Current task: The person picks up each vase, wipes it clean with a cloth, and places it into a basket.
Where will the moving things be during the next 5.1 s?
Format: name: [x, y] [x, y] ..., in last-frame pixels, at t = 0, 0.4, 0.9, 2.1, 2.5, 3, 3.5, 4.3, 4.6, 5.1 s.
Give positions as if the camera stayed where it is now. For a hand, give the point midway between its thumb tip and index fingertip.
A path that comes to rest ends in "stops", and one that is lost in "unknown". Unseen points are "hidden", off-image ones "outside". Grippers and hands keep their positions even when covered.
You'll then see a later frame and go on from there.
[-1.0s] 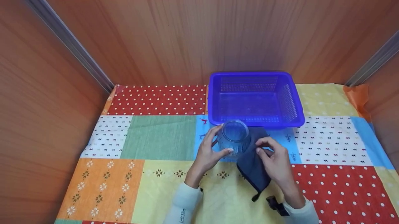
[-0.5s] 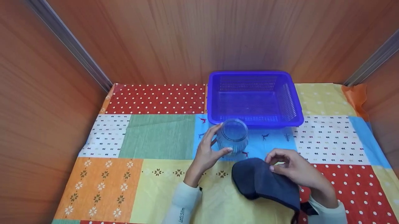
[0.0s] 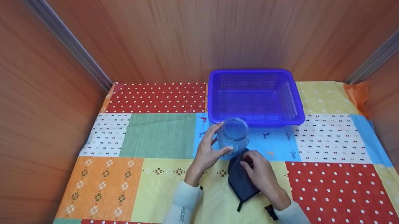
dark gray cloth: [243, 178] [247, 175] [262, 184] [252, 181] [248, 183] [248, 187] [261, 191] stops
right hand: [239, 161] [247, 160] [257, 167] [238, 189] [232, 185] [246, 178] [259, 166] [278, 121] stops

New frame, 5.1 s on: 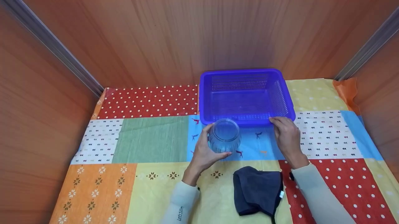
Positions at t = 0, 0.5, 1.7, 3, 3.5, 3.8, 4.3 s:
clear ribbed glass vase: [224, 136] [226, 135] [230, 95] [240, 101] [238, 106] [233, 107] [234, 107]
left hand: [220, 138] [223, 137] [227, 96] [244, 101] [248, 103] stops

